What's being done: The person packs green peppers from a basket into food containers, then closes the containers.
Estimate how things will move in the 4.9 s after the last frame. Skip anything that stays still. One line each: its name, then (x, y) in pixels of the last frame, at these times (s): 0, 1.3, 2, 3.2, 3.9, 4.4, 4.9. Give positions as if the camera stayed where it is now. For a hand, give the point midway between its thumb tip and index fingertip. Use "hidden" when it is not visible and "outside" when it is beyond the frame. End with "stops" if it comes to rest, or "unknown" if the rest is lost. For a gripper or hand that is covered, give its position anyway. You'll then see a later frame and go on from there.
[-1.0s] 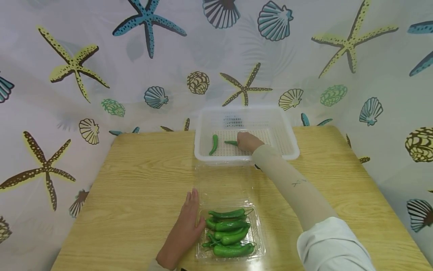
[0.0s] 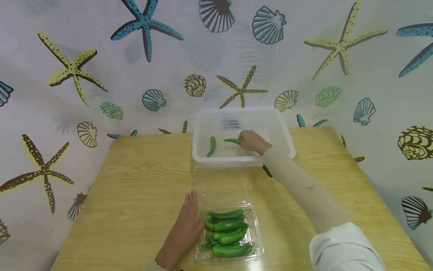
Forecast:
slender curved green pepper: (235, 141) (225, 208) (230, 236) (224, 235) (228, 232) stops
right hand: (240, 142) (230, 206) (232, 235) (228, 222) (224, 158) (217, 147) (214, 147)

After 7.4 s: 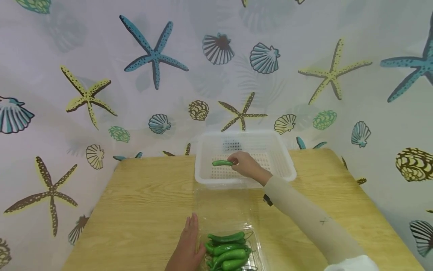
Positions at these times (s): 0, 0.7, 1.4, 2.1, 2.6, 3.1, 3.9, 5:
short green pepper: (224, 163) (223, 205) (227, 255) (223, 260) (229, 265) (227, 268) (229, 242) (229, 242)
left hand: (201, 223) (202, 223) (202, 224) (202, 223) (203, 223) (202, 223) (195, 215) (206, 216)
right hand: (231, 164) (231, 200) (234, 244) (231, 251) (234, 256) (233, 256) (245, 219) (249, 212)

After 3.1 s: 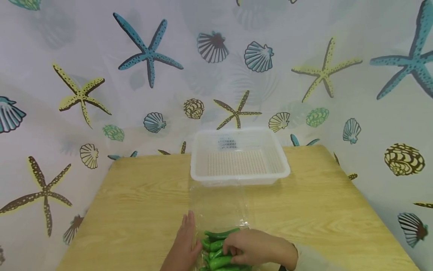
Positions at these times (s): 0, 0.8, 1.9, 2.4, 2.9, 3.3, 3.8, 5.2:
short green pepper: (222, 261) (224, 235) (224, 235) (224, 235) (224, 235) (224, 235) (224, 235) hidden
clear plastic clamshell container: (225, 249) (225, 249) (227, 246) (224, 238) (222, 236) (220, 235) (219, 237) hidden
left hand: (198, 220) (191, 212) (202, 213) (199, 208) (194, 208) (192, 207) (194, 212) unknown
right hand: (229, 252) (241, 215) (245, 208) (246, 199) (246, 201) (243, 205) (243, 207) unknown

